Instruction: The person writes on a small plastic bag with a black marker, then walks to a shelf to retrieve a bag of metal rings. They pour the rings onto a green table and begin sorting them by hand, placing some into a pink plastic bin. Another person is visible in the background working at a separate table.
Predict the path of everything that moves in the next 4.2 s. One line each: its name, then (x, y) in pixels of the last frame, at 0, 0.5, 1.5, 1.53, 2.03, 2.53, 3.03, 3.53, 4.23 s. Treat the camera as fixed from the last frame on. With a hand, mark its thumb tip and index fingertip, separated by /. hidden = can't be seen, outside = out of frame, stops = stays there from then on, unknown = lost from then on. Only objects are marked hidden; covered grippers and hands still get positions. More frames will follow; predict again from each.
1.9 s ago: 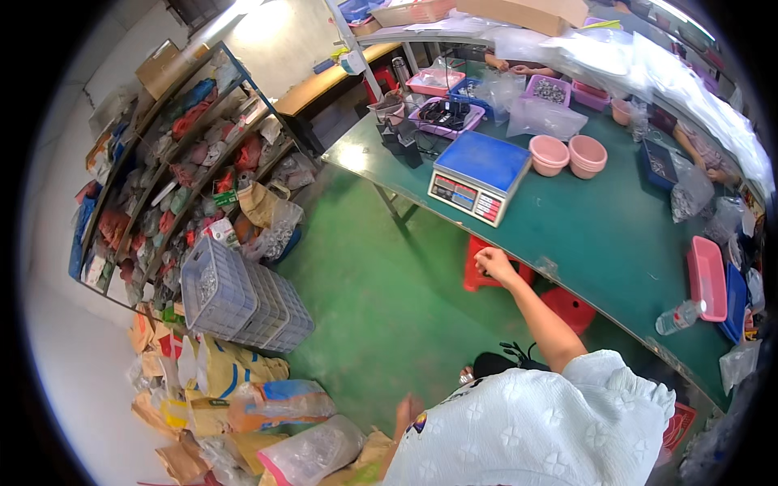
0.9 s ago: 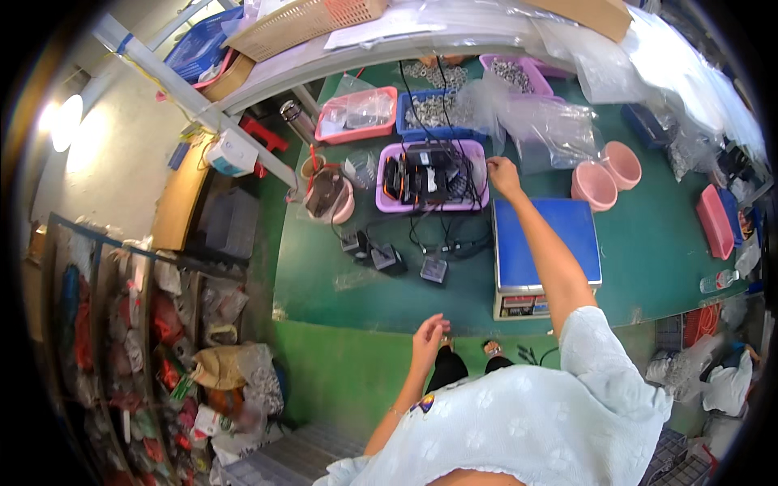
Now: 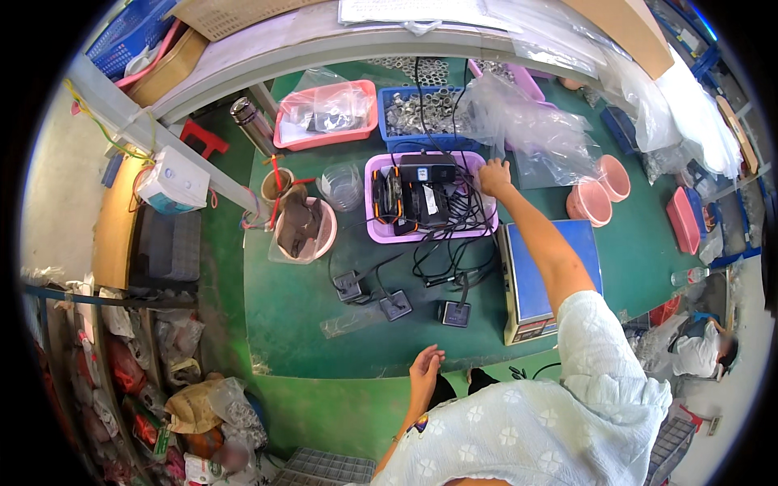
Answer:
small clear zip bag: hidden hidden (621, 372) (631, 373) (665, 372) (680, 321) (665, 309) (650, 304) (635, 282)
black marker: hidden hidden hidden hidden hidden (709, 250) (683, 231) (677, 232) (735, 255)
black marker cap: hidden hidden hidden hidden hidden (708, 243) (686, 226) (679, 225) (731, 257)
left hand: (437, 356)/(437, 346) (438, 352)/(439, 342) (610, 373)/(608, 372) (617, 376)/(615, 375) (660, 370)/(660, 372) (680, 316)/(675, 316) (661, 309)/(657, 309) (645, 303)/(643, 302) (631, 286)/(625, 278)
right hand: (484, 178)/(485, 173) (496, 162)/(497, 163) (628, 379)/(622, 383) (634, 382)/(627, 386) (671, 370)/(668, 361) (688, 312)/(688, 307) (676, 233)/(674, 232) (669, 232)/(669, 228) (728, 250)/(728, 247)

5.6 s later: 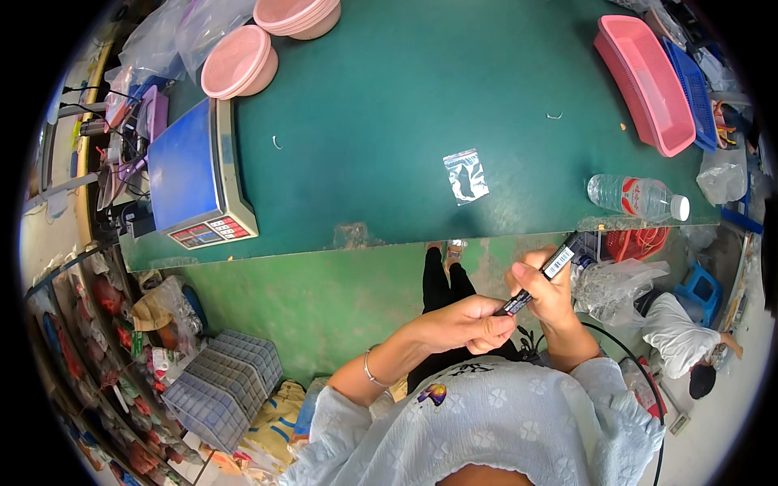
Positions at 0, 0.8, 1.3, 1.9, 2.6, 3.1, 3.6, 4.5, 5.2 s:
black marker: (539, 276) (640, 240) (498, 196) (475, 171) (460, 151) (457, 154) (452, 152) (453, 157) (470, 156)
black marker cap: (501, 315) (486, 343) (462, 223) (451, 203) (450, 199) (445, 197) (446, 196) (441, 192) (425, 155)
left hand: (509, 319)/(498, 337) (489, 338)/(477, 333) (467, 244)/(470, 226) (462, 239)/(467, 222) (459, 240)/(466, 226) (458, 239)/(465, 226) (458, 242)/(466, 226) (462, 235)/(463, 228) (435, 185)/(442, 171)
right hand: (514, 265)/(526, 293) (627, 200)/(615, 215) (482, 183)/(480, 177) (478, 182)/(482, 176) (470, 179)/(474, 176) (465, 182)/(473, 181) (466, 180)/(475, 184) (467, 186)/(477, 189) (478, 172)/(484, 177)

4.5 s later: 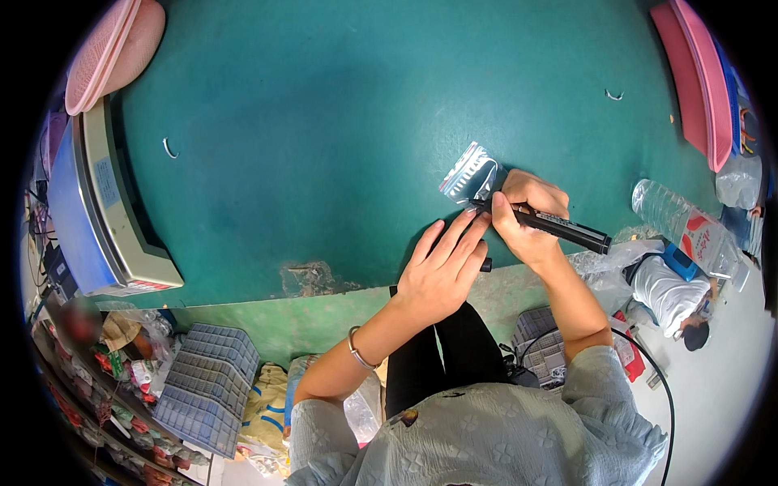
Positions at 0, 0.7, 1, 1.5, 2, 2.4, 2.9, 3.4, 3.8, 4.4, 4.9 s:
small clear zip bag: (473, 177) (474, 179) (473, 179) (481, 184) (495, 191) (501, 184) (492, 190) (419, 164) (418, 159) stops
black marker: (543, 222) (559, 212) (557, 217) (504, 248) (530, 226) (515, 212) (497, 213) (483, 180) (502, 192) (500, 193) (489, 202)
black marker cap: (485, 265) (447, 189) (439, 187) (367, 217) (474, 251) (475, 230) (407, 238) (414, 250) hidden hidden hidden
left hand: (473, 259)/(475, 248) (438, 192)/(451, 170) (432, 190)/(446, 175) (394, 202)/(398, 199) (463, 258)/(478, 235) (469, 239)/(480, 217) (428, 227)/(424, 228) (420, 227)/(421, 200) (432, 237)/(434, 202) (420, 242)/(423, 205) (418, 244)/(422, 205)
right hand: (490, 193)/(507, 202) (514, 177)/(521, 183) (506, 187)/(511, 177) (492, 211)/(500, 200) (512, 203)/(532, 176) (516, 203)/(530, 176) (504, 202)/(507, 174) (475, 162)/(475, 136) (448, 169)/(446, 160) (426, 180)/(443, 173) (427, 180)/(438, 178)

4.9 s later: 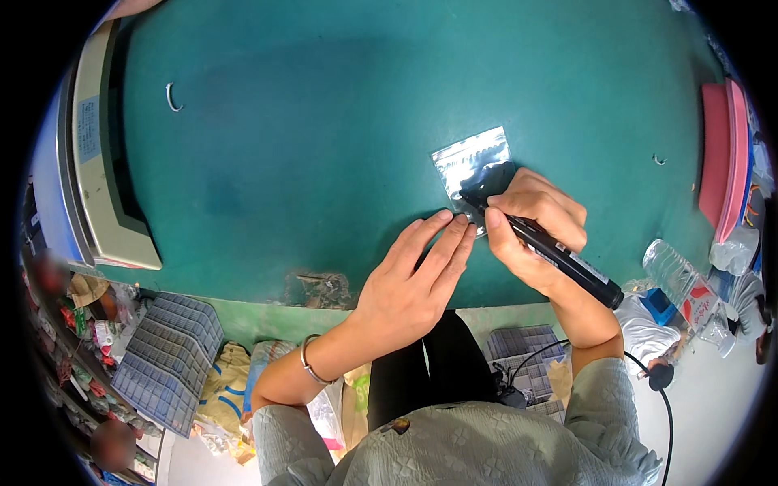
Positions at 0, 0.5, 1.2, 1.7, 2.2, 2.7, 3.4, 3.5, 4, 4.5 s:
right hand: (484, 206)/(500, 208) (484, 208)/(498, 207) (484, 207)/(498, 207) (489, 208)/(504, 209) (487, 208)/(500, 208) (491, 208)/(504, 204) (492, 210)/(508, 218) (495, 204)/(510, 209) (492, 205)/(510, 212) (501, 195)/(517, 208)

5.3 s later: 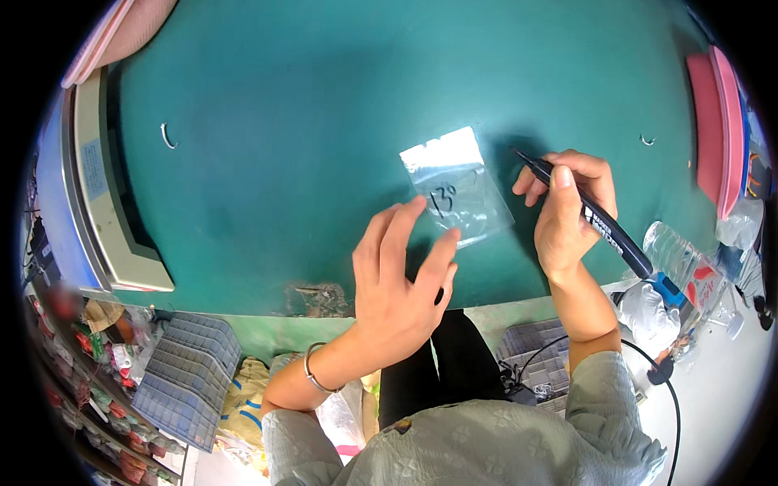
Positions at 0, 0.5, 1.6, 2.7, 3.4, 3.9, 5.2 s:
small clear zip bag: (456, 188) (459, 172) (434, 161) (433, 163) (434, 163) hidden (444, 174)
black marker: (588, 210) (562, 215) (536, 225) (535, 226) (553, 224) (552, 230) (541, 224)
right hand: (548, 168)/(549, 159) (510, 174)/(518, 172) (473, 185)/(485, 185) (472, 184)/(485, 187) (490, 181)/(503, 188) (489, 176)/(502, 188) (474, 183)/(491, 180)

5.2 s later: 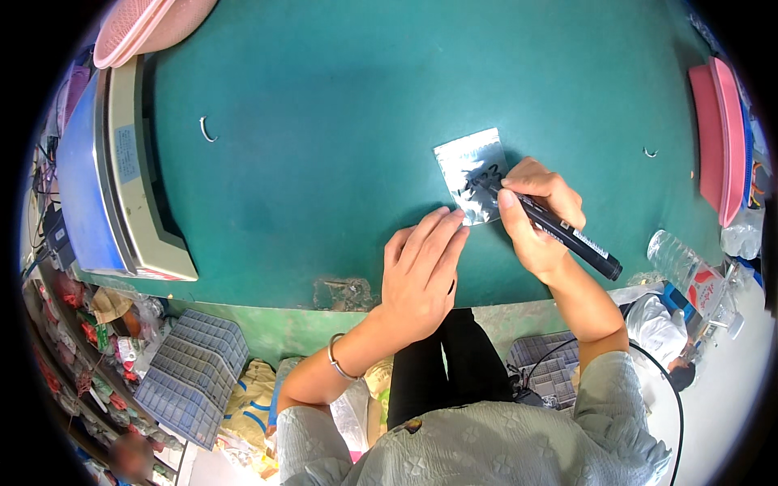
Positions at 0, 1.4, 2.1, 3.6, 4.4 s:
small clear zip bag: (475, 176) (472, 172) (473, 171) (507, 216) (507, 216)
black marker: (552, 226) (545, 229) (556, 221) (591, 463) (624, 391)
black marker cap: (452, 287) hidden hidden (517, 449) (557, 410)
left hand: (443, 260)/(464, 229) (449, 255)/(456, 218) (441, 254)/(460, 219) (539, 437)/(547, 414) (570, 398)/(601, 367)
right hand: (494, 189)/(509, 187) (484, 193)/(499, 192) (502, 189)/(516, 191) outside/(526, 461) (580, 438)/(583, 371)

